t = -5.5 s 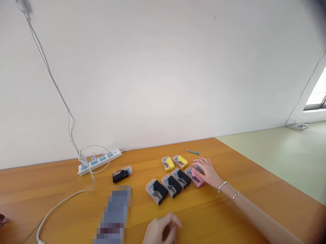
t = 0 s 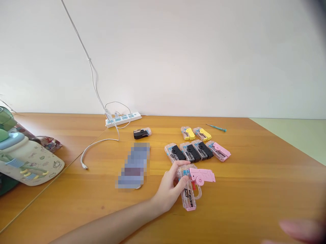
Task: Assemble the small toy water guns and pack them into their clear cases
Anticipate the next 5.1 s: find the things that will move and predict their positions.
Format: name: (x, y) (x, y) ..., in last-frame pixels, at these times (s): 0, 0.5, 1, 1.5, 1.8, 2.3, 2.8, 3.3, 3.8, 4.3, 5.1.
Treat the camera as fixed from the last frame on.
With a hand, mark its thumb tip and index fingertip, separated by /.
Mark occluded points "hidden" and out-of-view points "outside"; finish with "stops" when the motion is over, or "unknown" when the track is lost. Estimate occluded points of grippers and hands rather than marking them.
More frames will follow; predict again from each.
pink water gun shell: (202, 176) (199, 175) (200, 175) (205, 172) (208, 170) (208, 164) (202, 173) (196, 176) (193, 169) stops
clear water gun body with pink base: (187, 188) (184, 187) (187, 186) (194, 185) (195, 185) (190, 196) (192, 206) stops
left hand: (188, 175)/(189, 166) (184, 171)/(187, 164) (187, 172)/(189, 165) (192, 175)/(192, 162) (192, 172)/(196, 163) (194, 183)/(196, 175) (184, 177)/(190, 169) (191, 178)/(190, 186) (191, 174)/(195, 182) (191, 177)/(194, 185) (192, 179)/(195, 182)

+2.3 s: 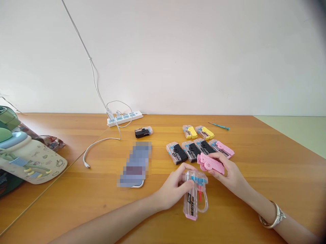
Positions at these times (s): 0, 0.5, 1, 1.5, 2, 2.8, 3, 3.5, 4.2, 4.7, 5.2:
pink water gun shell: (211, 163) (205, 172) (199, 175) (195, 168) (195, 170) (194, 168) (195, 168) (189, 167) (190, 160) (192, 163) (196, 172)
clear water gun body with pink base: (193, 195) (196, 207) stops
left hand: (196, 182)/(198, 174) (187, 176)/(192, 168) (193, 177)/(192, 185) (193, 173)/(197, 181) (193, 176)/(196, 185) (195, 179)/(198, 181) (194, 178)/(196, 184) (189, 171)/(193, 181) (185, 167)/(190, 176) (188, 171)/(196, 174) (187, 175)/(198, 175)
right hand: (208, 168)/(206, 159) (205, 176)/(203, 166) (204, 177)/(203, 173) (204, 177)/(199, 172) (201, 178)/(200, 178) (203, 176)/(199, 173) (203, 174)/(203, 176) (196, 170)/(197, 175) (190, 168)/(190, 173) (204, 167)/(198, 168) (203, 173)/(195, 170)

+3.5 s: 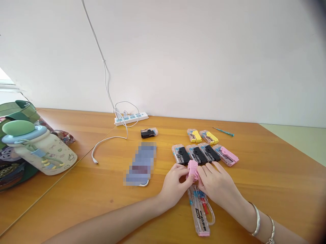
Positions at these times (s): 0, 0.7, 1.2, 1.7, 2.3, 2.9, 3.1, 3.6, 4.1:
pink water gun shell: (193, 169) (195, 163) (197, 166) (200, 175) (196, 180) (195, 185) (196, 186) (198, 187) (196, 181)
left hand: (194, 174)/(197, 184) (190, 170)/(194, 179) (193, 174)/(200, 177) (192, 177)/(202, 179) (193, 176)/(200, 179) (197, 179)/(200, 187) (197, 180)/(198, 189) (196, 180)/(198, 192) (196, 177)/(201, 180)
right hand: (201, 174)/(201, 178) (195, 170)/(194, 175) (209, 171)/(202, 172) (207, 176)/(200, 173) (203, 177)/(200, 175) (204, 183)/(204, 187) (205, 183)/(204, 188) (207, 180)/(204, 184) (209, 174)/(203, 173)

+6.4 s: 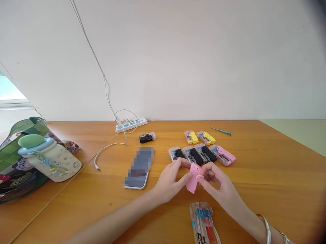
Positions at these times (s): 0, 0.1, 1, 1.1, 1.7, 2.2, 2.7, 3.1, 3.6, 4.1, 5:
pink water gun shell: (194, 178) (193, 179) (189, 178) (189, 177) (194, 168) (189, 165) (189, 165) (196, 170) (195, 173) (195, 173) (197, 176)
left hand: (192, 174)/(193, 170) (194, 173)/(195, 171) (192, 182)/(192, 187) (191, 182)/(192, 186) (194, 181)/(198, 178) (185, 171)/(188, 178) (186, 172)/(188, 179) (192, 179)/(194, 182) (197, 187)/(195, 189) (196, 185)/(196, 188) (196, 189)/(194, 191)
right hand: (198, 176)/(200, 179) (198, 177)/(199, 181) (193, 182)/(197, 192) (193, 181)/(197, 190) (202, 176)/(198, 174) (200, 177)/(194, 177) (199, 175)/(196, 179) (197, 178)/(198, 182) (197, 178)/(202, 182) (196, 177)/(197, 183) (200, 171)/(199, 168)

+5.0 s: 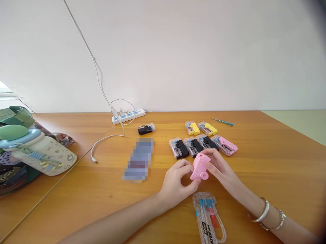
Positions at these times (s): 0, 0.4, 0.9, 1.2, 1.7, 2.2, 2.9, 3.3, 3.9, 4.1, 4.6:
pink water gun shell: (200, 167) (217, 152) (207, 154) (204, 154) (199, 170) (198, 177) (199, 181) (198, 181) (201, 174) (202, 171) (214, 151)
clear water gun body with pink base: (207, 220) (206, 222) (210, 217) (196, 171) (184, 176) (183, 179) (183, 184) (183, 185) (195, 179) (195, 176) (206, 153)
left hand: (199, 179)/(197, 182) (216, 216)/(215, 188) (212, 207)/(210, 186) (196, 168)/(185, 160) (188, 160)/(185, 159) (188, 161)/(183, 163) (187, 162)/(185, 167) (187, 163)/(186, 169) (187, 163)/(190, 166) (185, 161)/(187, 163) (190, 168)/(194, 167)
right hand: (204, 162)/(202, 158) (219, 144)/(213, 148) (212, 149)/(211, 151) (207, 154)/(204, 148) (198, 170)/(193, 165) (196, 180)/(191, 176) (195, 179)/(192, 179) (196, 179)/(194, 182) (199, 169)/(193, 167) (198, 171)/(195, 160) (209, 159)/(209, 143)

